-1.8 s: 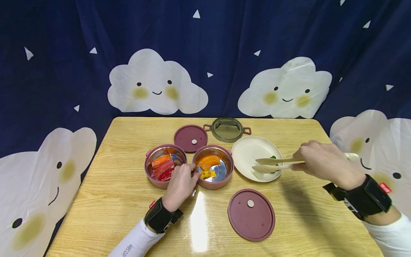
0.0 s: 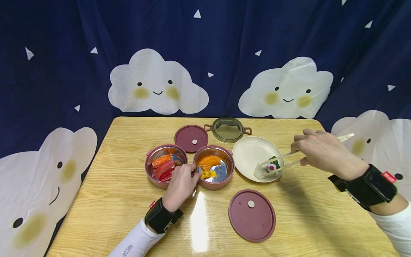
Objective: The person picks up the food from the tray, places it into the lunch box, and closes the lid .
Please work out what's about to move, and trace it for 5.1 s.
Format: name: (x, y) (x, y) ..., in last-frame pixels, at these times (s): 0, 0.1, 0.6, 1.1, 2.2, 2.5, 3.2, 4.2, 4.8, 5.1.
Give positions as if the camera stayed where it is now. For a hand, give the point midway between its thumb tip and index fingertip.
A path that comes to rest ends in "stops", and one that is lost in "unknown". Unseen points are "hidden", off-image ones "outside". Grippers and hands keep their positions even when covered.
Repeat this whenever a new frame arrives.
cream plastic tongs: (295, 156) (294, 157) (287, 156) (284, 156) (286, 146) (281, 140) (250, 144) (237, 151) (236, 151) (244, 148)
white toy sushi piece: (260, 171) (260, 171) (256, 169) (255, 169) (253, 156) (247, 151) (225, 159) (221, 167) stops
right hand: (299, 161) (298, 162) (290, 160) (287, 161) (290, 148) (285, 141) (257, 141) (245, 149) (245, 150) (252, 148)

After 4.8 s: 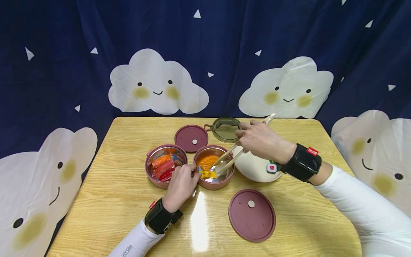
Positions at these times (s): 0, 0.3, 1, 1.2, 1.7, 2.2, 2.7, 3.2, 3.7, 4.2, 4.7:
cream plastic tongs: (236, 151) (244, 148) (285, 142) (295, 146) (304, 154) (305, 158) (302, 158) (304, 154) (297, 145) (277, 143) (252, 147)
toy sushi roll with red center: (272, 168) (272, 168) (272, 168) (272, 168) (272, 168) (272, 168) (272, 168) (269, 165) (260, 155) (242, 156) (227, 164)
right hand: (245, 150) (252, 147) (288, 143) (298, 148) (306, 159) (308, 162) (307, 161) (307, 157) (302, 147) (281, 145) (258, 148)

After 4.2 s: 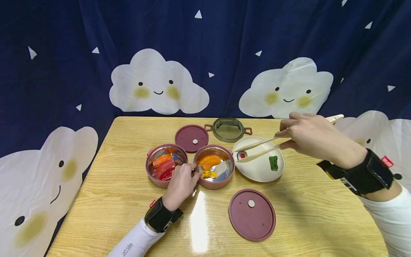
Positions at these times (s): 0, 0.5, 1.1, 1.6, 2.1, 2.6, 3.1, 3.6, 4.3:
cream plastic tongs: (277, 143) (253, 147) (239, 152) (239, 153) (245, 149) (273, 141) (300, 143) (311, 151) (309, 155)
toy sushi roll with red center: (242, 156) (227, 163) (220, 173) (220, 175) stops
right hand: (281, 145) (258, 148) (249, 154) (248, 156) (251, 153) (277, 144) (304, 149) (315, 157) (313, 161)

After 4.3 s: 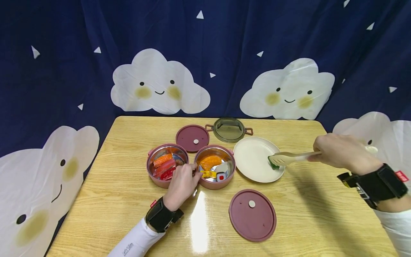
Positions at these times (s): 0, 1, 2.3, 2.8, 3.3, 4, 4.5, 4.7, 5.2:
cream plastic tongs: (310, 156) (309, 155) (299, 147) (288, 140) (263, 145) (240, 153) (241, 151) (245, 150) (264, 146)
green toy vegetable piece: (274, 163) (273, 164) (263, 154) (248, 148) (226, 155) (208, 168) stops
right hand: (314, 162) (312, 160) (305, 152) (294, 146) (270, 149) (247, 156) (247, 155) (251, 153) (266, 148)

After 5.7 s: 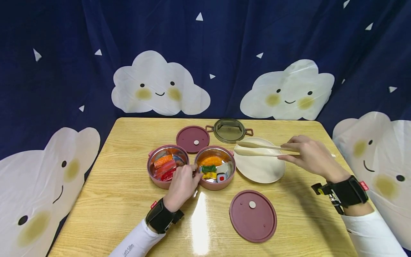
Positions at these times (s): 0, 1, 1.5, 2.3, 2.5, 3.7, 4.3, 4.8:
cream plastic tongs: (279, 151) (280, 157) (280, 159) stops
right hand: (281, 153) (283, 158) (282, 160) (280, 159) (276, 160) (254, 196) (255, 194) (255, 193)

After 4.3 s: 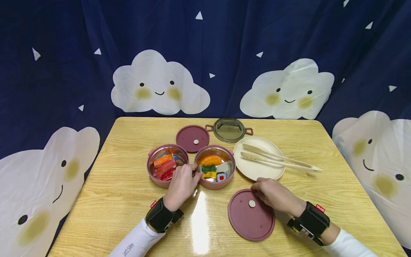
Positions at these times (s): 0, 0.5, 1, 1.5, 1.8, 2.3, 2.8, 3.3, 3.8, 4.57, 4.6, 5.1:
round mauve lunch box lid: (251, 215) (251, 215) (247, 211) (246, 197) (240, 187) (231, 173) (225, 167) (220, 164) (217, 163) stops
left hand: (203, 171) (203, 171) (203, 172) (203, 171) (203, 171) (203, 172) (203, 170) (204, 167) (203, 167) (203, 168) (203, 168) (204, 163)
right hand: (255, 193) (255, 192) (255, 189) (255, 177) (251, 168) (243, 158) (238, 153) (234, 151) (230, 150) (227, 151) (227, 151) (223, 150)

